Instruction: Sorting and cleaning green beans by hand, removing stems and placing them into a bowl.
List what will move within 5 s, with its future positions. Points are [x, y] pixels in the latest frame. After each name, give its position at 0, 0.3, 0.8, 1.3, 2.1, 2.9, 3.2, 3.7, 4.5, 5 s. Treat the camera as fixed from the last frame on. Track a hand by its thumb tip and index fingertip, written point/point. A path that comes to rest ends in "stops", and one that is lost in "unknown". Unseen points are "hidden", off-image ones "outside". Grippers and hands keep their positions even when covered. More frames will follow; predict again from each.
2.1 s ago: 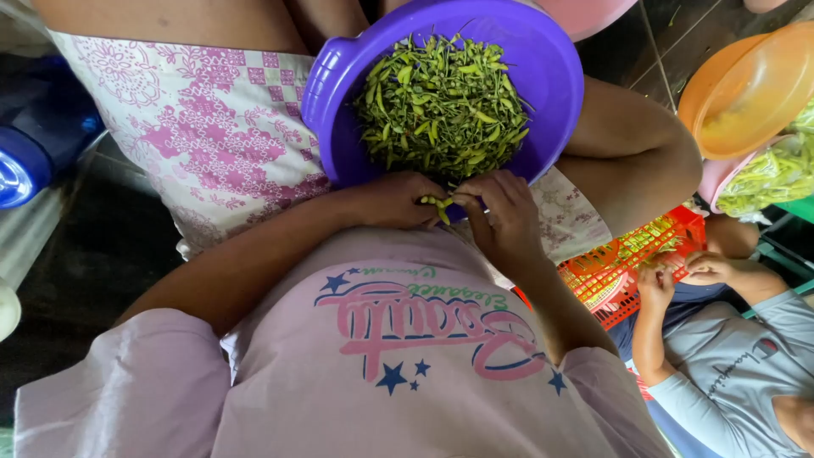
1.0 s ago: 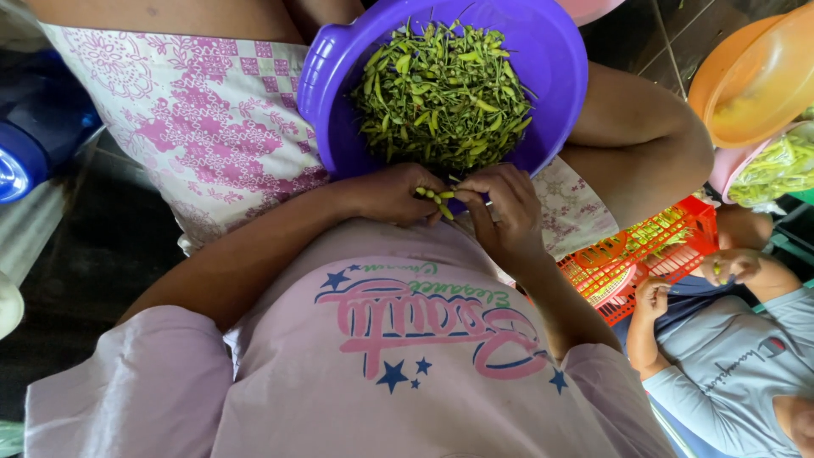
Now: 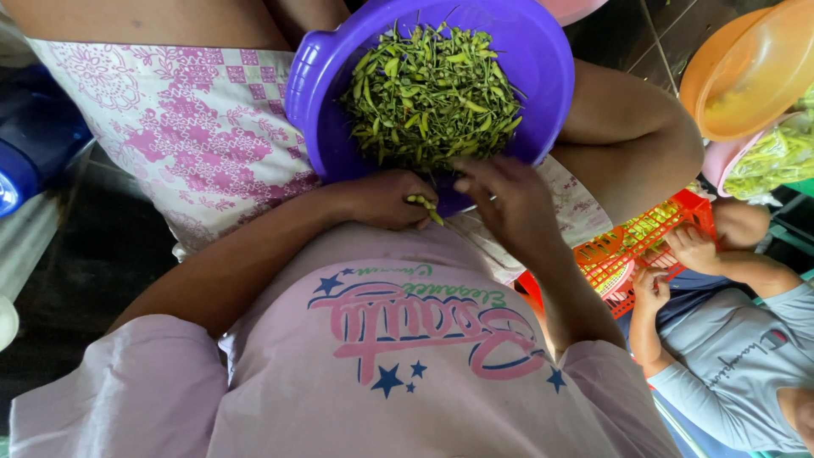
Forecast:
right hand: [461, 186]/[460, 167] [483, 132]/[485, 126] [452, 202]/[451, 192] [449, 196]/[447, 190] [447, 219]/[444, 212] [481, 154]/[480, 150] [478, 189]/[478, 179] [448, 204]/[446, 201] [445, 205]/[446, 206] [434, 169]/[438, 160]

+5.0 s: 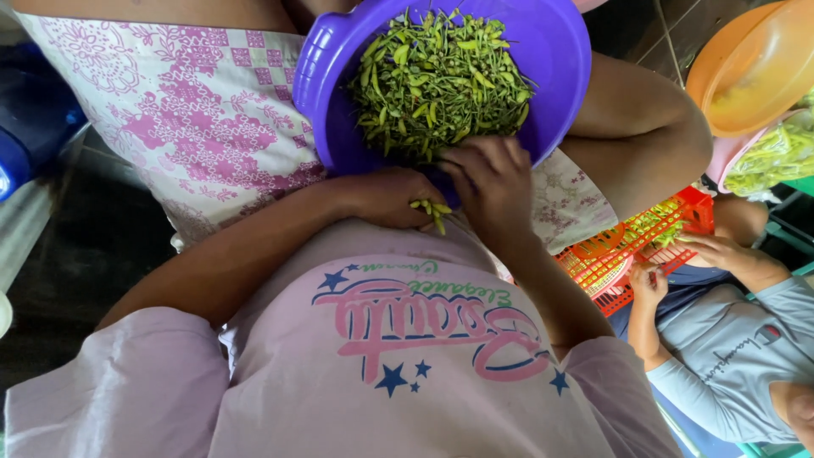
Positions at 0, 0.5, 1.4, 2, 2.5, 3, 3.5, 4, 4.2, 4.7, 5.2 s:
bunch of green pods: [434, 211] [435, 203] [440, 193] [462, 191] hidden hidden hidden hidden hidden hidden hidden
bunch of green pods: hidden hidden hidden hidden hidden hidden hidden [451, 172] [449, 174] [445, 178] [438, 160]
left hand: [429, 218]/[429, 231] [435, 208]/[435, 224] [451, 200]/[477, 184] [451, 201]/[485, 194] [443, 192]/[445, 225] [429, 183]/[466, 196] [417, 171]/[462, 101] [438, 178]/[468, 149] [442, 178]/[457, 174] [441, 181]/[438, 193] [431, 176]/[448, 130]
right hand: [441, 163]/[445, 153] [485, 182]/[476, 164] [468, 134]/[431, 143] [485, 132]/[428, 140] [452, 185]/[439, 171] [568, 142]/[554, 114] [499, 130]/[482, 123] [471, 179]/[478, 172] [464, 186]/[464, 189] [500, 86]/[499, 80] [503, 152]/[513, 117]

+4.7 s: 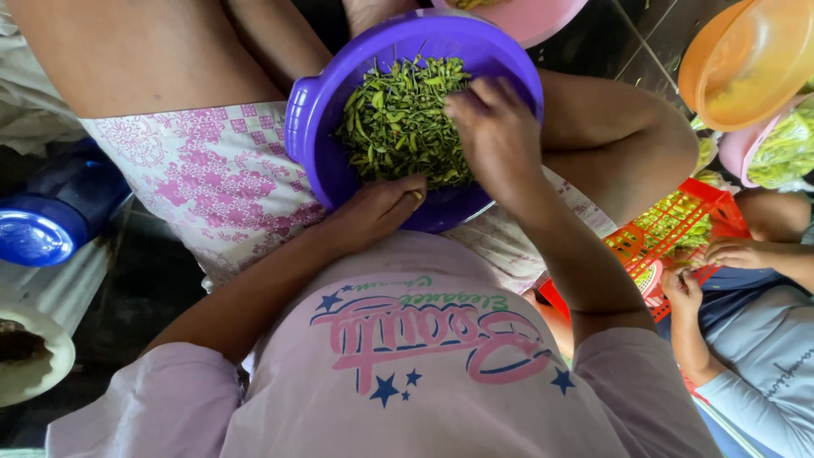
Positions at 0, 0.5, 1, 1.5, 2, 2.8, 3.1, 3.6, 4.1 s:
left hand: [414, 198]/[414, 209] [408, 195]/[418, 153] [406, 196]/[415, 160] [409, 205]/[418, 189] [405, 207]/[412, 174] [413, 206]/[423, 166] [415, 209]/[425, 175] [411, 217]/[429, 189] [413, 212]/[421, 173]
right hand: [454, 106]/[453, 101] [460, 162]/[463, 130] [408, 181]/[414, 176] [418, 189]/[414, 188] [436, 92]/[434, 73] [419, 182]/[418, 186] [410, 193]/[413, 198] [423, 196]/[421, 195] [404, 203]/[399, 180]

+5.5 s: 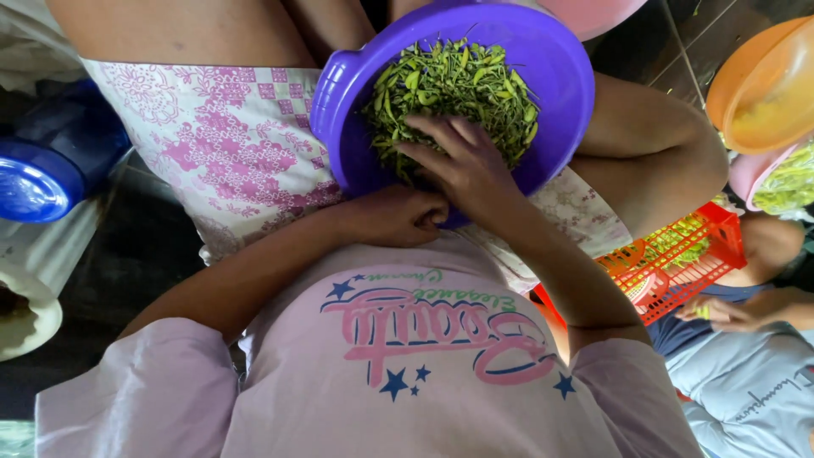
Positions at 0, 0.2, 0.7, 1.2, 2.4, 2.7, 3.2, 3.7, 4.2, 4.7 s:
bunch of green pods: hidden hidden hidden hidden [435, 207] [439, 212] [439, 211] [442, 201] stops
left hand: [432, 232]/[433, 225] [435, 230]/[430, 223] [432, 225]/[461, 198] [434, 237]/[432, 222] [438, 217]/[456, 195] [441, 226]/[441, 224] [437, 222]/[445, 221] [431, 214]/[457, 184] [434, 219]/[453, 176] [436, 212]/[459, 179]
right hand: [417, 159]/[399, 141] [423, 172]/[407, 149] [526, 150]/[517, 136] [407, 91]/[424, 72] [451, 201]/[452, 196] [453, 205]/[450, 205] [454, 212]/[453, 212] [501, 136]/[499, 115] [458, 204]/[454, 192] [464, 195]/[460, 186]

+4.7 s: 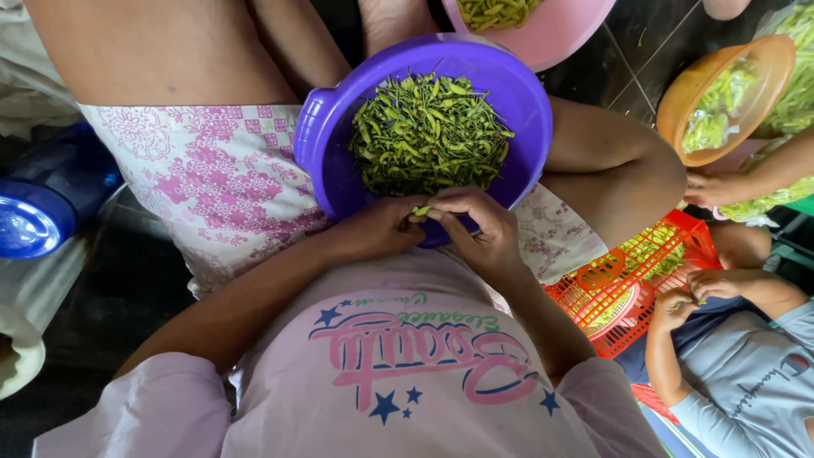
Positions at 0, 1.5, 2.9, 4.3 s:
bunch of green pods: [418, 214] [410, 221] stops
left hand: [416, 227]/[436, 195] [411, 232]/[414, 226] [419, 221]/[438, 215] [418, 227]/[440, 201]
right hand: [439, 210]/[435, 202] [461, 99]/[458, 74] [413, 223]/[418, 218] [428, 220]/[429, 222]

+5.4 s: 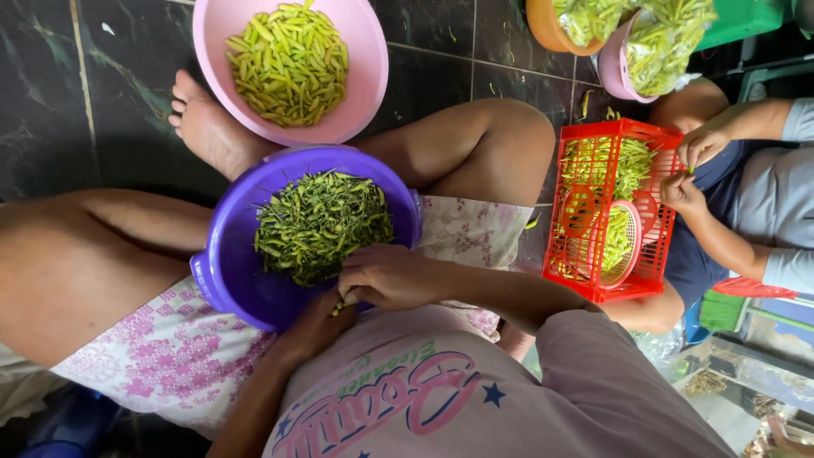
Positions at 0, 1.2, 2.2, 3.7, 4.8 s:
bunch of green pods: [338, 307] [359, 297] [352, 291] [351, 294] [350, 298]
left hand: [350, 307]/[367, 307] [360, 305]/[371, 276] [354, 298]/[359, 264] [353, 304]/[360, 290] [351, 306]/[356, 268]
right hand: [346, 292]/[332, 290] [338, 257]/[321, 245] [336, 292]/[331, 281] [284, 243]/[274, 239] [293, 252]/[285, 253]

